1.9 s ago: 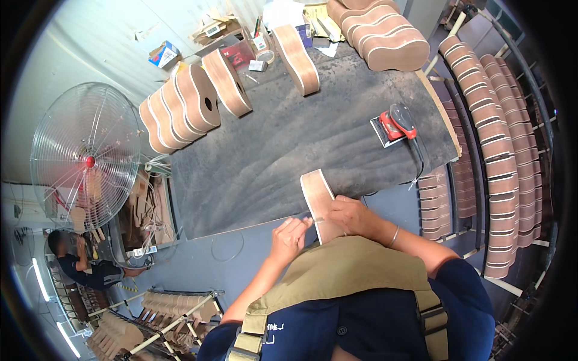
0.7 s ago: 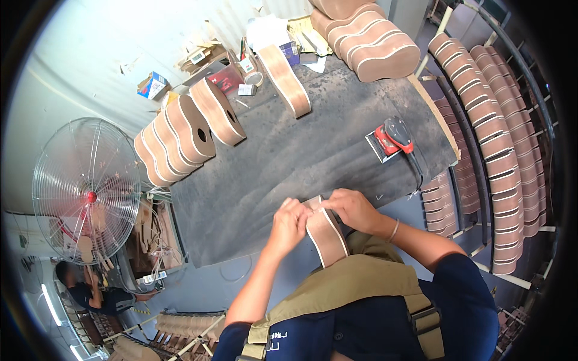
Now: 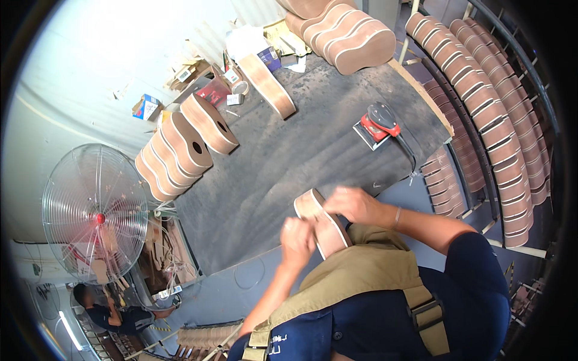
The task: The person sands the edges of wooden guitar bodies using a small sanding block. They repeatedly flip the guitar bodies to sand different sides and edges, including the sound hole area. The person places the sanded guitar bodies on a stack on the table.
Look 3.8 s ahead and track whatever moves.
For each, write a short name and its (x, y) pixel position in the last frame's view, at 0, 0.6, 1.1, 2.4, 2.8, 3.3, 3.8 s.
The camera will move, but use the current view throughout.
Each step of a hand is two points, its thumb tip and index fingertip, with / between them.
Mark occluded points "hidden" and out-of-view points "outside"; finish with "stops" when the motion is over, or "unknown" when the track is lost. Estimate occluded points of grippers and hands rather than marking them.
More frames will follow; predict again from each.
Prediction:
wooden guitar body: (322, 224) (321, 222) (323, 224) (303, 199) (305, 198) stops
small flat scraper blade: (318, 215) (335, 238) (319, 211) (350, 164) (293, 156) (284, 165) (323, 177)
left hand: (309, 225)/(308, 223) (325, 245)/(327, 242) (314, 222)/(313, 221) (273, 200)/(257, 189) (306, 184)/(284, 170) (284, 183)/(267, 177) (283, 182)/(264, 177)
right hand: (335, 211)/(324, 208) (348, 230)/(336, 231) (341, 209)/(325, 208) (356, 169)/(348, 165) (298, 155)/(293, 155) (288, 166)/(283, 166) (327, 178)/(321, 178)

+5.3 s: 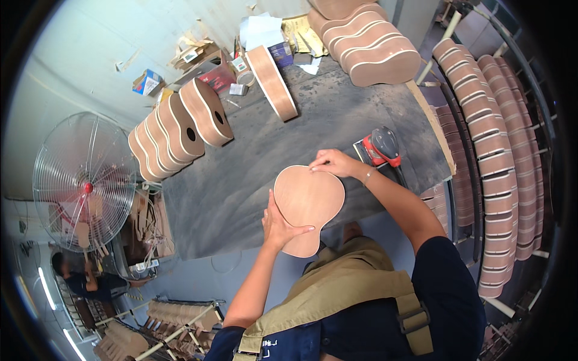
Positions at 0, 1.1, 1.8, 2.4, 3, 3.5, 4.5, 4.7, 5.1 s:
wooden guitar body: (307, 208) (294, 200) (294, 197) (295, 193) (315, 220) (319, 221) (318, 223) (317, 221) (315, 210)
small flat scraper blade: (312, 168) (323, 188) (312, 243) (366, 220) (369, 196) (293, 171) (342, 203) (355, 215) (337, 178)
left hand: (311, 230)/(267, 192) (306, 218)/(259, 195) (303, 212)/(257, 193) (299, 234)/(306, 221) (289, 198)/(276, 178) (300, 204)/(279, 189) (298, 199)/(278, 186) (298, 197)/(278, 184) (288, 212)/(274, 195)
right hand: (315, 170)/(310, 169) (323, 191)/(322, 185) (316, 247)/(312, 243) (368, 223)/(367, 217) (371, 199)/(367, 195) (296, 171)/(292, 170) (347, 206)/(341, 203) (358, 219)/(355, 214) (341, 182)/(337, 176)

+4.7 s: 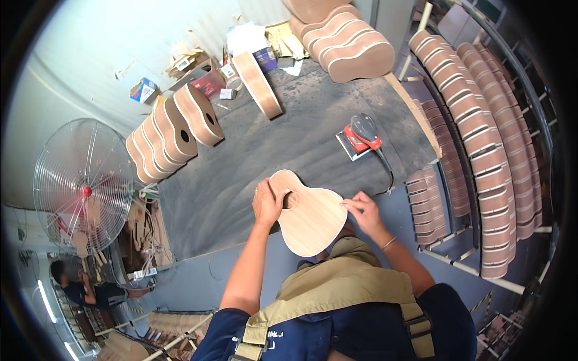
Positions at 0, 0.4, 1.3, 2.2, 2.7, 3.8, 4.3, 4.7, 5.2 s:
wooden guitar body: (307, 213) (305, 202) (305, 201) hidden hidden (274, 176) (235, 110) (237, 91) (240, 92)
small flat scraper blade: (343, 203) (323, 169) (341, 193) (315, 172) (332, 207) (343, 189) (343, 180) (336, 179) (332, 179)
left hand: (287, 190)/(267, 179) (278, 205)/(263, 189) (291, 209)/(291, 190) unknown
right hand: (346, 207)/(343, 202) (328, 172)/(323, 167) (344, 194)/(340, 188) (318, 176)/(314, 170) (336, 210)/(331, 206) (345, 190)/(342, 187) (345, 181)/(342, 177) (339, 179)/(338, 177) (334, 179)/(333, 178)

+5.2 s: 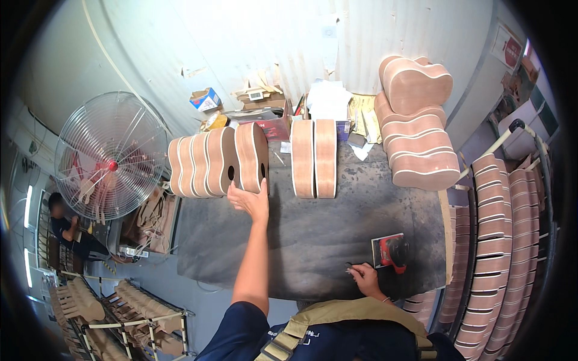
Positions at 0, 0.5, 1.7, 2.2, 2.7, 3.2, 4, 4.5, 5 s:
wooden guitar body: (222, 162) (222, 162) (227, 231) (289, 305) (298, 302) (300, 301) (295, 302) stops
small flat scraper blade: (350, 269) (349, 266) (358, 296) (301, 290) (309, 306) (303, 265) (290, 281) (285, 300) (282, 315)
left hand: (264, 180)/(231, 181) (265, 178)/(230, 179) (242, 263)/(218, 249) (301, 334)/(285, 312) (287, 322)/(287, 299) (285, 285)/(288, 278) (278, 279)/(280, 280) (275, 293)/(277, 294) (269, 310)/(270, 311)
right hand: (351, 271)/(351, 268) (351, 269)/(352, 268) (351, 302)/(359, 294) (286, 293)/(294, 277) (306, 307)/(308, 295) (309, 264)/(312, 264) (300, 282)/(299, 280) (297, 297)/(295, 295) (295, 316)/(292, 313)

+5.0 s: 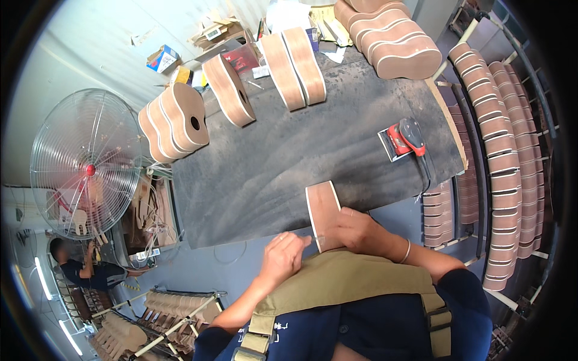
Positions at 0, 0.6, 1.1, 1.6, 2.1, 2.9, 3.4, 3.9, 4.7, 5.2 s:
small flat scraper blade: (319, 239) (326, 204) (319, 186) (325, 188) (346, 209) (305, 178) (306, 186) (323, 237) (319, 232) (320, 182)
left hand: (302, 240)/(303, 240) (310, 209)/(313, 209) (306, 192)/(308, 192) (311, 196)/(310, 195) (337, 244)/(320, 205) (294, 182)/(294, 176) (293, 193)/(293, 192) (310, 242)/(316, 238) (305, 238)/(312, 234) (311, 190)/(305, 190)
right hand: (333, 234)/(329, 231) (342, 207)/(336, 202) (333, 184)/(326, 183) (340, 188)/(330, 186) (359, 216)/(354, 210) (315, 175)/(313, 174) (319, 188)/(319, 185) (343, 237)/(332, 235) (339, 229)/(327, 229) (340, 184)/(331, 179)

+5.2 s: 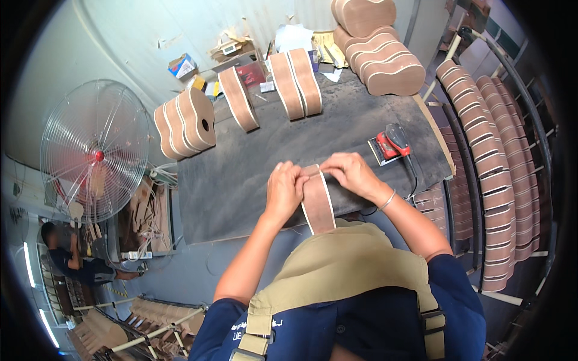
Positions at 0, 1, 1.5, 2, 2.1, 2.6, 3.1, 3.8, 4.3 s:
wooden guitar body: (317, 200) (315, 198) (315, 201) (316, 199) (316, 200) (322, 206) (329, 213) (324, 208) (324, 198)
small flat scraper blade: (313, 172) (327, 221) (327, 209) (327, 223) (328, 232) (365, 197) (353, 195) (342, 191) (306, 166)
left hand: (305, 180)/(301, 180) (314, 232)/(322, 223) (315, 218)/(311, 218) (316, 233)/(317, 228) (316, 237)/(317, 234) (333, 214)/(294, 193) (306, 215)/(304, 204) (331, 235)/(310, 206) (295, 170)/(294, 162)
right hand: (331, 174)/(324, 169) (343, 220)/(335, 216) (344, 207)/(336, 204) (343, 222)/(335, 216) (345, 227)/(336, 223) (369, 195)/(369, 192) (342, 187)/(343, 185) (344, 188)/(345, 188) (316, 163)/(318, 163)

